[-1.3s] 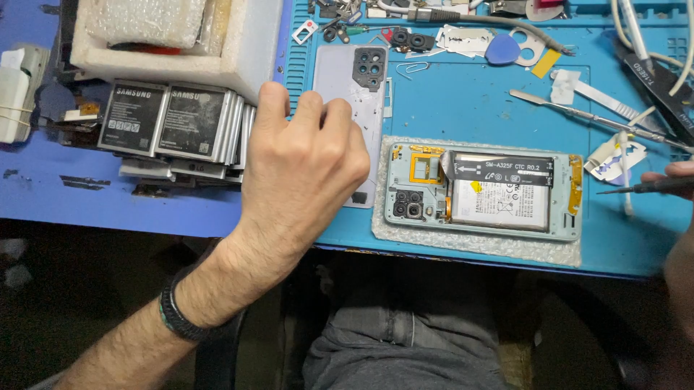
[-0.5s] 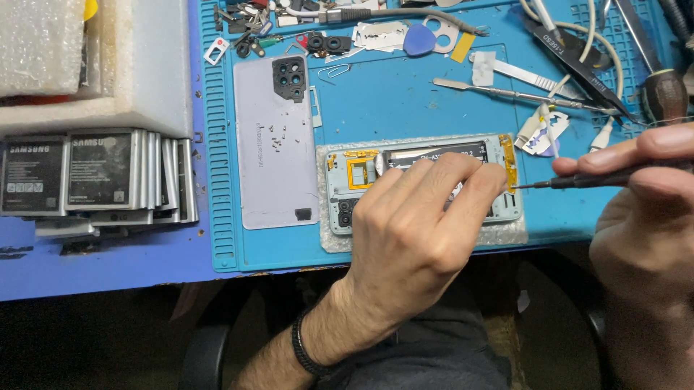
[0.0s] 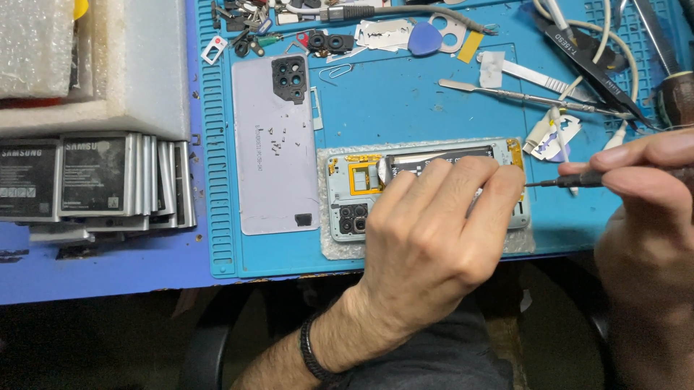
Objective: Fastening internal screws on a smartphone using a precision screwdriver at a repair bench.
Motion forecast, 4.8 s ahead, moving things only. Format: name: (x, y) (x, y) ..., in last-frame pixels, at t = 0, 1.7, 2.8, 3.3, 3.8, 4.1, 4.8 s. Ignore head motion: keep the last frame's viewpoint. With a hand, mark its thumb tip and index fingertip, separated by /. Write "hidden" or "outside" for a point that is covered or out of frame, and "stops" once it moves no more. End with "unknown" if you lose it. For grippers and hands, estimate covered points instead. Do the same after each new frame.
black precision screwdriver: (620, 178) (603, 149) hidden (602, 137) (598, 150) (594, 152) (597, 137)
left hand: (495, 165)/(503, 188) (492, 177)/(493, 198) (209, 137)/(226, 157) (225, 138)/(236, 159) (192, 145)/(216, 143) (217, 151)/(238, 145) (210, 136)/(227, 128)
right hand: (646, 176)/(615, 185) (617, 144)/(592, 134) unknown

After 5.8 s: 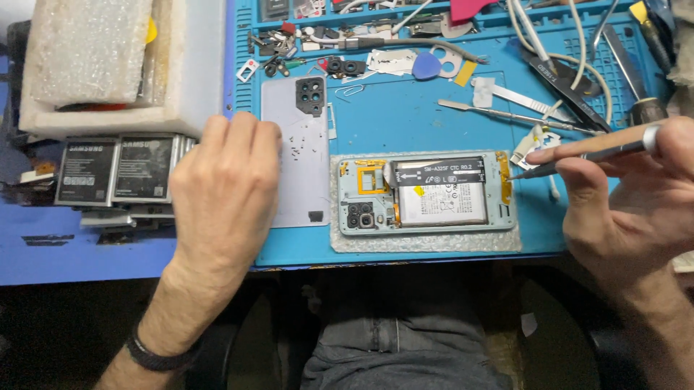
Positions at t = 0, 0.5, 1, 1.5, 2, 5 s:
black precision screwdriver: (594, 156) (616, 170) (613, 181) (604, 190) (607, 191) (584, 194)
left hand: (265, 137)/(264, 150) (473, 194)/(447, 212) (494, 167)/(495, 203) (511, 174)/(495, 195) (497, 175)/(495, 206) (451, 231)/(464, 207)
right hand: (571, 147)/(640, 117) (660, 165)/(634, 145) (662, 181)/(631, 175) (644, 190)/(625, 174) (594, 185)/(571, 189) (609, 212)/(584, 212)

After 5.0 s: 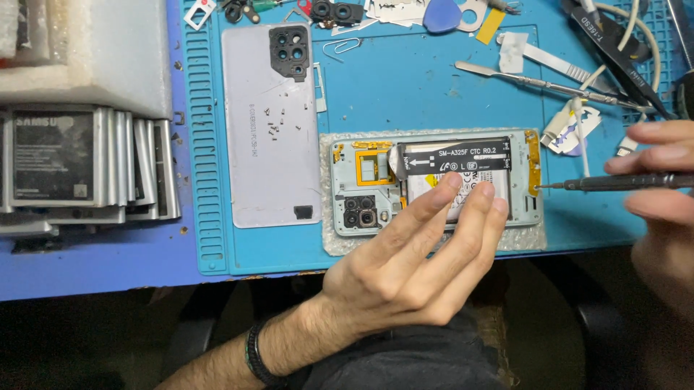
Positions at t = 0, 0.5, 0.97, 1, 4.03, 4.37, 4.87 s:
black precision screwdriver: (631, 182) (629, 186) (623, 177) (623, 182) (623, 162) (651, 181) (653, 186)
left hand: (487, 233)/(501, 202) (482, 229)/(501, 200) (484, 225)/(500, 199) (483, 225)/(501, 199) (441, 222)/(439, 236) (526, 178)/(540, 191) (572, 179)/(548, 200)
right hand: (663, 205)/(629, 203) (662, 181)/(635, 188) (675, 194)/(635, 182) (677, 191)/(633, 176) (654, 166)/(635, 149) outside/(691, 170) outside/(693, 187)

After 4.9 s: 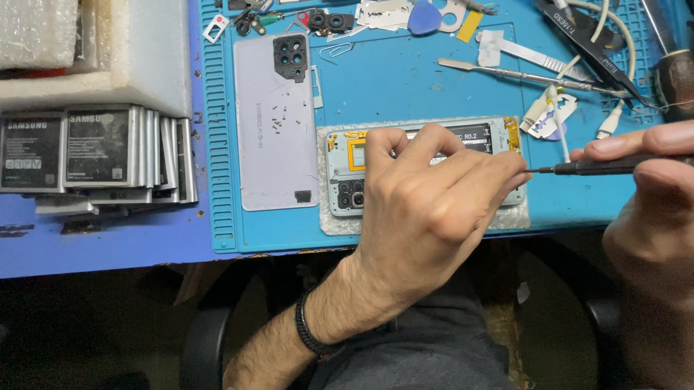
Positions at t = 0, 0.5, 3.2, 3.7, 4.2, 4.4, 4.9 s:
black precision screwdriver: (618, 166) (615, 170) hidden hidden (593, 203) (603, 201) (602, 202)
left hand: (526, 156)/(507, 176) (523, 153)/(497, 176) (222, 124)/(242, 145) (228, 128)/(241, 151) (278, 167)/(269, 166) (462, 221)/(426, 218) (453, 199)/(454, 207)
right hand: (674, 187)/(656, 166) (648, 187)/(626, 190) unknown

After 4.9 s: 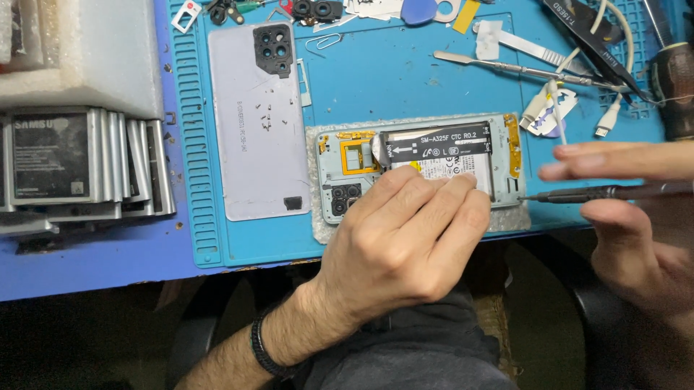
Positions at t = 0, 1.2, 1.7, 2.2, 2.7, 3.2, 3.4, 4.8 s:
black precision screwdriver: (618, 192) (606, 190) (606, 176) (651, 190) (637, 177) (652, 187) (627, 187) hidden
left hand: (477, 195)/(472, 203) (475, 194)/(471, 205) (467, 186)/(470, 210) (505, 189)/(485, 202) (540, 200)/(516, 197) (551, 199)/(527, 200) (539, 187)/(512, 201) (213, 138)/(205, 120)
right hand: (608, 193)/(584, 165) (570, 180)/(556, 182) (553, 173)/outside (645, 157)/(624, 181) (594, 165)/(564, 171) (669, 168)/(664, 170) (652, 183)/(612, 169) unknown

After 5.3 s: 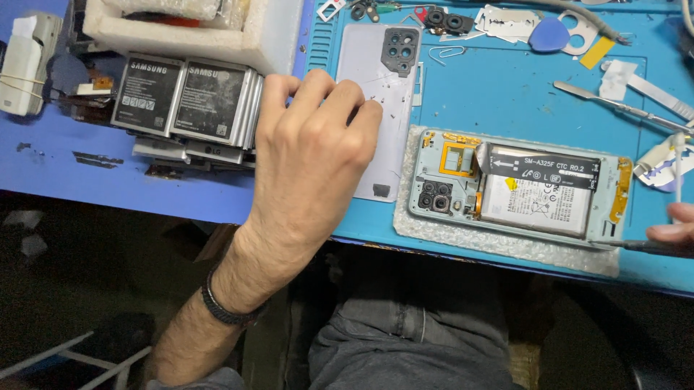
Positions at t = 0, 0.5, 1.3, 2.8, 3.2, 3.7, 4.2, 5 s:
black precision screwdriver: hidden hidden (693, 262) outside outside outside outside hidden
left hand: (342, 100)/(351, 134) (359, 95)/(356, 114) (569, 202)/(550, 218) (639, 198)/(608, 207) (659, 171)/(628, 183) (654, 171)/(635, 161) (654, 213)/(617, 167) (338, 104)/(355, 108)

